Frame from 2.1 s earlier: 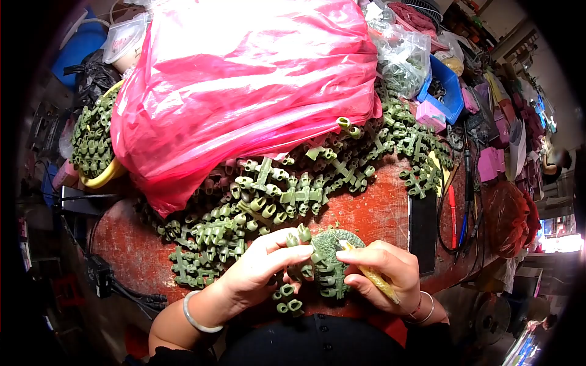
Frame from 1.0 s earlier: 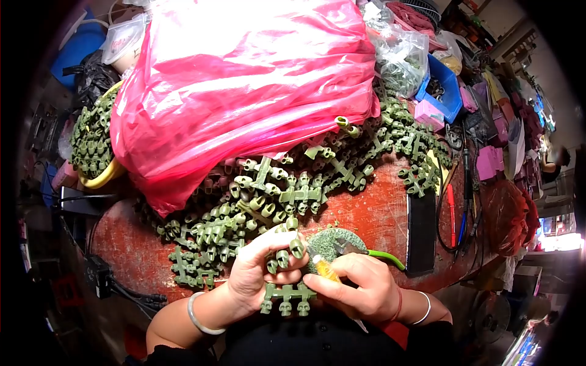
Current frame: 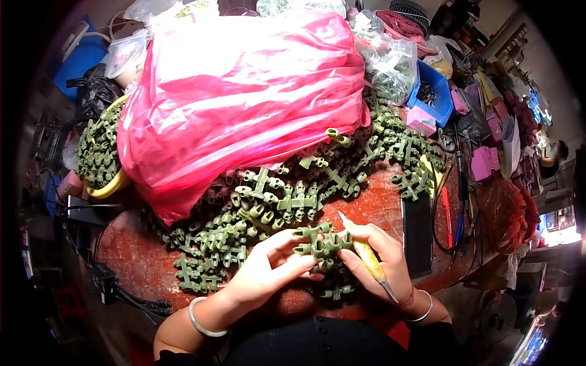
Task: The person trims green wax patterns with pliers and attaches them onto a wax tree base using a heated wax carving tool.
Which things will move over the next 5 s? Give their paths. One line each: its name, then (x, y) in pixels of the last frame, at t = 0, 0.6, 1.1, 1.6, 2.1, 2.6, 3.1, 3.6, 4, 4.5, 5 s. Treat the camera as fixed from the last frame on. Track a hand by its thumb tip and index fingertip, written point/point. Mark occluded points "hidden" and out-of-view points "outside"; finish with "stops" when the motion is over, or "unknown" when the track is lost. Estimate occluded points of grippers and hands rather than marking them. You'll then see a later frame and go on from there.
yellow-handled carving tool: (368, 257) (391, 263) (380, 266) (404, 254) (372, 259) (370, 258) (343, 262) (394, 267) (387, 254) (373, 262) (383, 255)
green wax pattern: (322, 245) (318, 250) (315, 254) (312, 248) (270, 246) (285, 246) hidden hidden hidden hidden hidden
green wax pattern: hidden hidden hidden hidden (267, 302) (270, 303) (273, 305) (275, 306) (273, 307) (286, 310) hidden
green wax pattern: (299, 202) (299, 202) (299, 202) (299, 202) (299, 202) (305, 213) (297, 236) (311, 255) (310, 257) (315, 263) hidden
left hand: (311, 260)/(318, 231) (307, 256)/(311, 243) (301, 254)/(308, 241) (300, 246)/(308, 226) (298, 256)/(294, 252) (308, 248)/(289, 206) (309, 252)/(282, 211) (310, 263)/(316, 240) (305, 267)/(314, 253) (314, 264)/(319, 255) (256, 225)/(287, 236)
right hand: (341, 253)/(348, 236) (379, 274)/(355, 239) (349, 271)/(346, 250) (391, 250)/(366, 239) (350, 254)/(346, 236) (345, 254)/(340, 238) (322, 262)/(312, 239) (377, 272)/(356, 238) (358, 247)/(355, 230) (347, 268)/(341, 245) (358, 261)/(357, 236)

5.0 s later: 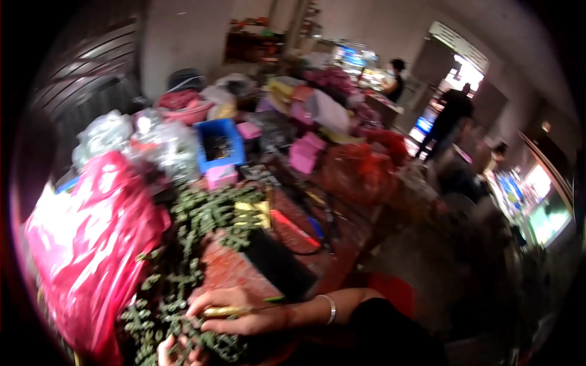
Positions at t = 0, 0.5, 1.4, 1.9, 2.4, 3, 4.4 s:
yellow-handled carving tool: (224, 312) (225, 320) (225, 336) (230, 333) (231, 302) (225, 313) (225, 295)
green wax pattern: hidden hidden hidden hidden (199, 307) (201, 322) (202, 313)
green wax pattern: hidden hidden hidden hidden (184, 327) (185, 327) (203, 343)
left hand: (164, 341)/(188, 336) (171, 325)/(187, 314) (179, 319)/(191, 305) (169, 340)/(182, 319) (153, 331)/(180, 313) (154, 332)/(178, 313) (170, 340)/(195, 320)
right hand: (210, 327)/(193, 313) outside (221, 354)/(206, 328) (214, 333)/(197, 316) (215, 306)/(204, 287) (211, 322)/(199, 303) (208, 302)/(205, 294)

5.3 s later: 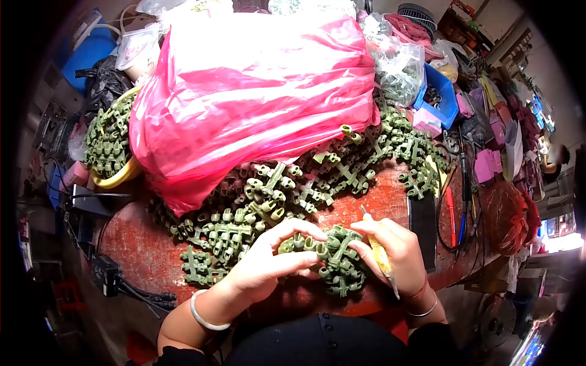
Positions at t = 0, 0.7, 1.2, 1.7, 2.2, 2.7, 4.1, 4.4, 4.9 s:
yellow-handled carving tool: (379, 252) (393, 268) (397, 269) (387, 277) (393, 267) (391, 270) (394, 259) (383, 268) (379, 271)
green wax pattern: (342, 246) (343, 233) stops
green wax pattern: (293, 247) (294, 255) (290, 256) (291, 261) (289, 258) (295, 265) hidden (288, 274) (289, 277)
green wax pattern: (317, 252) (328, 261) (329, 258) (326, 255) (324, 256) (328, 264) (330, 257) (325, 260) (325, 262)
left hand: (316, 256)/(321, 237) (322, 265)/(332, 242) (320, 261)/(330, 239) (315, 257)/(328, 236) (318, 262)/(329, 238) (327, 268)/(337, 252) (312, 254)/(333, 240) (312, 254)/(329, 240) (309, 255)/(327, 242)
right hand: (353, 246)/(359, 226) (359, 270)/(359, 250) (357, 267)/(362, 248) (354, 258)/(357, 244) (356, 264)/(358, 247) (356, 272)/(356, 251) (366, 258)/(368, 242) (353, 267)/(351, 253) (349, 273)/(348, 255)

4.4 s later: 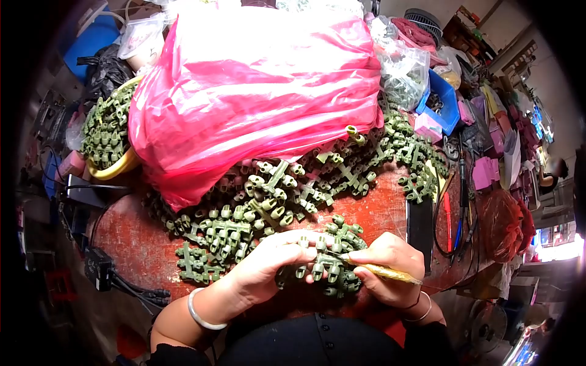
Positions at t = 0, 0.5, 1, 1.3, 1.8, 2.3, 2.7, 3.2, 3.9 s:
yellow-handled carving tool: (383, 271) (379, 274) (392, 271) (384, 273) (399, 268) (386, 284) (391, 275) (367, 292) (388, 270)
green wax pattern: (287, 274) (287, 277) (284, 274) (286, 278) (284, 274) (288, 267) (290, 255) stops
right hand: (353, 269)/(352, 255) (349, 274)/(349, 257) (358, 271)/(359, 256) (350, 275)/(349, 261) (362, 273)/(368, 255) (350, 277)/(349, 258) (358, 272)/(356, 255) (341, 285)/(336, 271) (350, 280)/(349, 264)

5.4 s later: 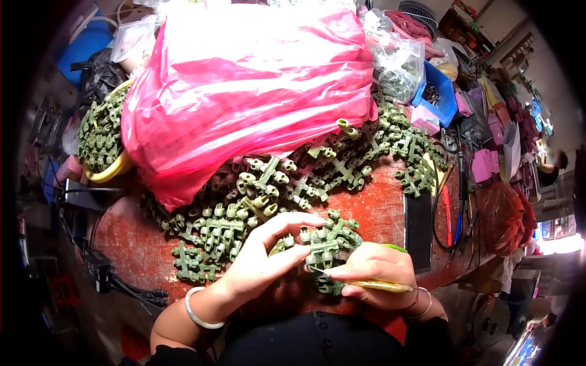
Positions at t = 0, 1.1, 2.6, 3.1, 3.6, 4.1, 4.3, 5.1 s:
yellow-handled carving tool: (368, 284) (393, 276) (389, 278) (397, 262) (394, 259) (394, 262) (389, 267) (367, 295)
green wax pattern: (282, 247) (282, 243) (282, 247) (287, 263) (285, 259) (285, 249) (285, 250) (270, 268)
green wax pattern: (321, 245) (313, 235) (313, 239) (322, 254) (321, 249) (319, 247) (319, 247) (304, 234)
left hand: (309, 254)/(321, 224) (310, 245)/(297, 231) (309, 249)/(300, 236) (314, 266)/(304, 251) (316, 263)/(303, 250) (313, 259)/(298, 243) (313, 258)/(299, 243) (296, 239)/(300, 226)
right hand: (339, 291)/(335, 272) (353, 280)/(353, 259) (350, 270)/(353, 255) (365, 265)/(360, 259) (358, 266)/(353, 259) (365, 269)/(360, 254) (351, 272)/(349, 258) (335, 297)/(328, 281)

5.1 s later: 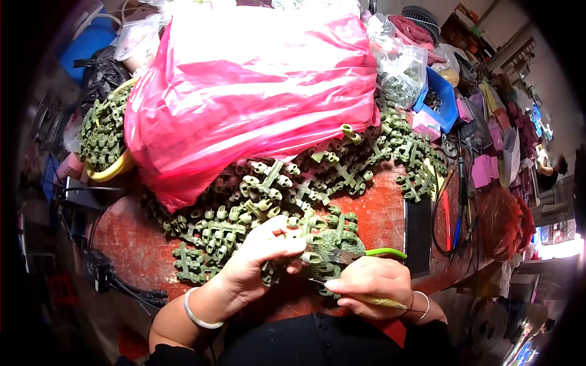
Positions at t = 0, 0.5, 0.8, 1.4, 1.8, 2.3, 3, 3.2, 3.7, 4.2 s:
yellow-handled carving tool: (368, 298) (367, 306) (386, 273) (372, 267) (383, 257) (397, 278) (369, 292) (375, 289) (415, 250) (385, 245)
green wax pattern: (273, 271) (274, 272) (279, 268) (292, 269) (283, 278) (282, 277) (282, 277) (283, 277) (283, 277) (102, 220)
green wax pattern: (307, 238) (309, 239) (315, 245) (330, 274) (334, 256) (331, 255) (323, 255) (323, 257) (324, 257) (100, 178)
left hand: (299, 243)/(303, 229) (302, 244)/(307, 233) (311, 252)/(307, 241) (325, 280)/(325, 262) (316, 262)/(328, 242) (312, 253)/(321, 248) (313, 255)/(322, 249) (314, 260)/(322, 246) (308, 257)/(323, 241) (77, 157)/(91, 153)
right hand: (336, 300)/(330, 284) (331, 301)/(326, 284) (354, 279)/(357, 255) (349, 265)/(344, 256) (358, 252)/(357, 240) (380, 283)/(364, 240) (339, 287)/(335, 270) (341, 281)/(345, 264) (391, 239)/(388, 222) (367, 241)/(363, 232)

